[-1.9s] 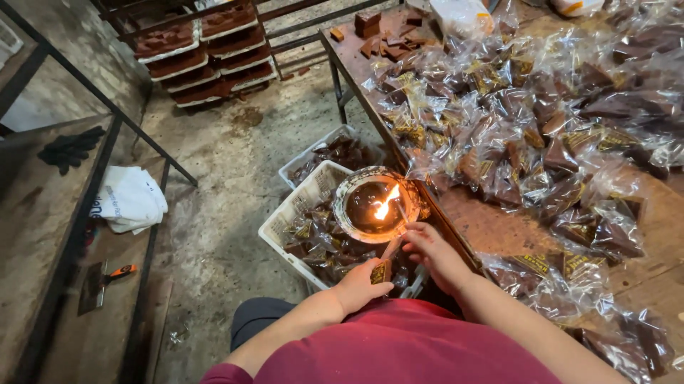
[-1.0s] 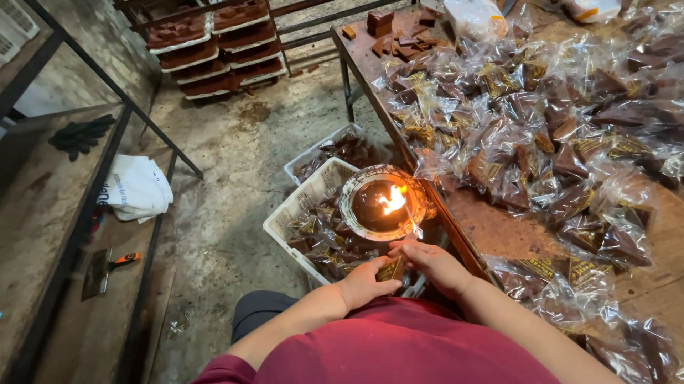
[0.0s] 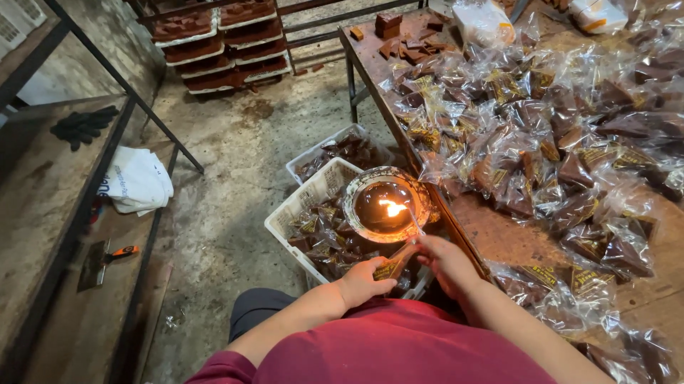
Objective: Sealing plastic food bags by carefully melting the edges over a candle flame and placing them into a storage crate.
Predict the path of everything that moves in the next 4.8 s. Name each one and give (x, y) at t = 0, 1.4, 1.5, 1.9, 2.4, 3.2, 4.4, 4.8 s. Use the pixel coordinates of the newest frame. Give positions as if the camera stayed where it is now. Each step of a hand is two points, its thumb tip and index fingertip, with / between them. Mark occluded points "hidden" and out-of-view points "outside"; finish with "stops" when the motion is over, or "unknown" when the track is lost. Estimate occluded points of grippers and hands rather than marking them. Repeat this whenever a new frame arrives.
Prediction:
clear bag with brown triangular food: (513, 195) (513, 195) (513, 195) (513, 195) (513, 195) (496, 197) (371, 262) (390, 271)
left hand: (396, 282)/(393, 266) (397, 272)/(387, 243) (395, 264)/(389, 244) (379, 265)/(366, 257) (379, 271)/(373, 265) (378, 271)/(373, 266) (378, 253)/(375, 239) (391, 270)/(386, 256)
right hand: (418, 234)/(411, 237) (400, 264)/(403, 276) (400, 259)/(407, 268) (501, 202)/(509, 200) (513, 204)/(530, 200) (497, 205)/(502, 200) (386, 280)/(397, 229) (402, 254)/(407, 221)

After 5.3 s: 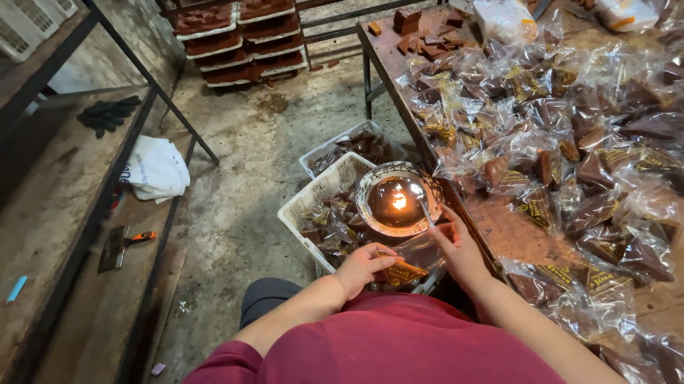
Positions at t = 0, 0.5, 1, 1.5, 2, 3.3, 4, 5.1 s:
clear bag with brown triangular food: (404, 267) (393, 260) (403, 259) (402, 247) (404, 231) hidden hidden hidden
left hand: (397, 260)/(396, 254) (386, 244)/(383, 243) (409, 281)/(401, 262) (402, 259)/(396, 259) (399, 235)/(407, 252) (325, 241)/(313, 237) (284, 290)/(270, 279) (242, 304)/(246, 312)
right hand: (431, 231)/(442, 205) (410, 250)/(416, 251) (436, 231)/(434, 233) (471, 217)/(461, 216) (470, 218)/(457, 219) (422, 241)/(424, 247) (453, 248)/(484, 220) (467, 250)/(495, 228)

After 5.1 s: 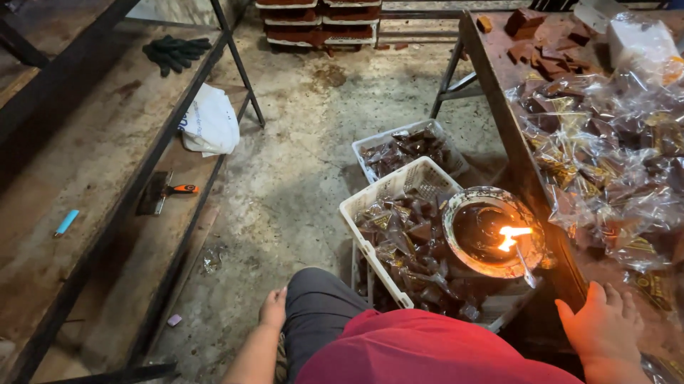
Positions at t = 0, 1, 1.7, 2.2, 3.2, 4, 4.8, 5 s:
clear bag with brown triangular food: hidden hidden hidden (643, 301) (491, 303) (493, 302) (497, 278) (506, 287)
left hand: (286, 285)/(285, 294) (359, 308)/(359, 309) (351, 308)/(352, 311) (353, 308)/(354, 311) (482, 301)/(480, 288) (502, 328)/(485, 298) (506, 279)/(508, 294) (512, 294)/(508, 305)
right hand: (560, 300)/(596, 284) (596, 262)/(635, 244) (573, 220)/(573, 205) (640, 295)/(653, 291) (520, 296)/(531, 265) (541, 279)/(536, 282) (560, 273)/(548, 269) (537, 275)/(519, 273)

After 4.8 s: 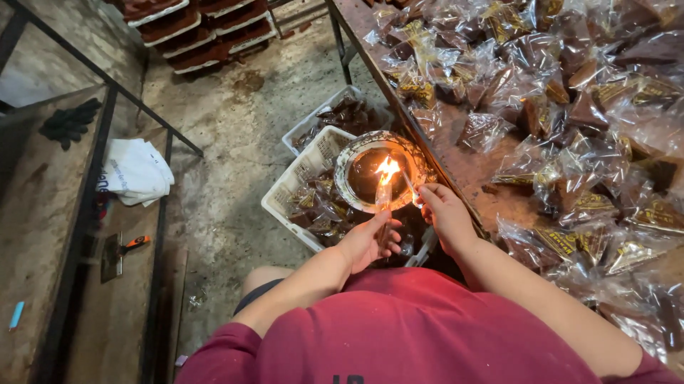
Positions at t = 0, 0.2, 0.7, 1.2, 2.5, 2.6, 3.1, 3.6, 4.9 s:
clear bag with brown triangular food: (383, 213) (389, 218) (380, 245) hidden hidden hidden hidden hidden hidden
clear bag with brown triangular food: (520, 172) (520, 172) (520, 172) hidden (370, 230) (371, 233) (371, 229) (376, 248) (377, 248)
left hand: (387, 212)/(399, 224) (394, 223)/(402, 233) (379, 238)/(374, 226) (362, 233)/(352, 234) (371, 238)/(361, 219) (368, 235)/(360, 220) (370, 238)/(364, 219) (372, 236)/(372, 233) (395, 264)/(391, 240)
right hand: (422, 188)/(418, 188) (403, 198)/(400, 202) (387, 235)/(398, 249) (477, 176)/(498, 151) (389, 231)/(394, 199) (386, 225)/(391, 199) (386, 232)/(377, 220) (403, 235)/(373, 210) (374, 243)/(370, 240)

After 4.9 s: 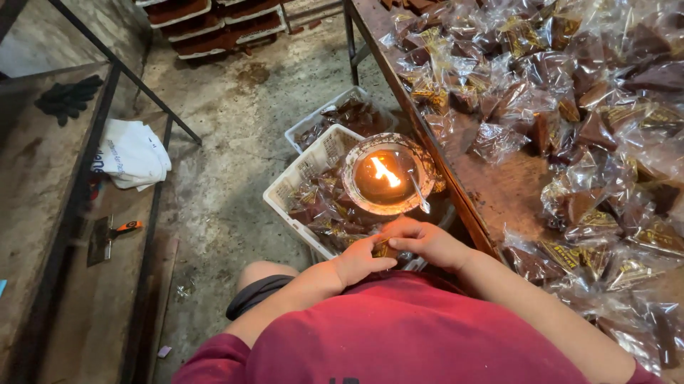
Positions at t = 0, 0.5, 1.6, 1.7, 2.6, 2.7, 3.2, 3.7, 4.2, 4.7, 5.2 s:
clear bag with brown triangular food: (384, 247) (381, 220) (377, 248) (378, 242) hidden hidden hidden hidden hidden hidden hidden
clear bag with brown triangular food: (571, 201) (571, 201) (571, 201) (571, 201) (523, 188) (510, 181) (383, 230) (379, 238) (381, 242) (377, 240) (385, 242)
left hand: (399, 265)/(395, 241) (381, 216)/(393, 229) (375, 231)/(368, 226) (372, 230)/(359, 225) (373, 242)/(372, 238) (373, 237)/(373, 232) (385, 249)/(384, 223) (376, 240)/(364, 215) (370, 234)/(365, 235) (368, 229)/(364, 228) (396, 265)/(390, 241)
right hand: (383, 242)/(378, 239) (432, 192)/(422, 194) (418, 199)/(422, 191) (453, 177)/(465, 167) (505, 193)/(516, 179) (497, 183)/(504, 172) (380, 241)/(390, 209) (384, 237)/(391, 240) (403, 218)/(420, 177) (396, 228)/(404, 235) (420, 203)/(415, 208)

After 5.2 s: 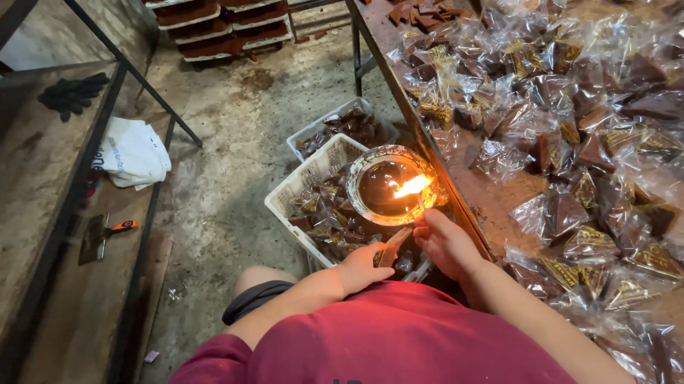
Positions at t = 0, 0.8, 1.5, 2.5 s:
clear bag with brown triangular food: (389, 250) (382, 222) (398, 241) hidden
left hand: (398, 273)/(392, 249) (383, 225)/(389, 238) (398, 247)/(399, 248) (347, 247)/(340, 239)
right hand: (424, 212)/(419, 217) (436, 204)/(429, 207) (404, 218)/(402, 227) (406, 223)/(408, 234)

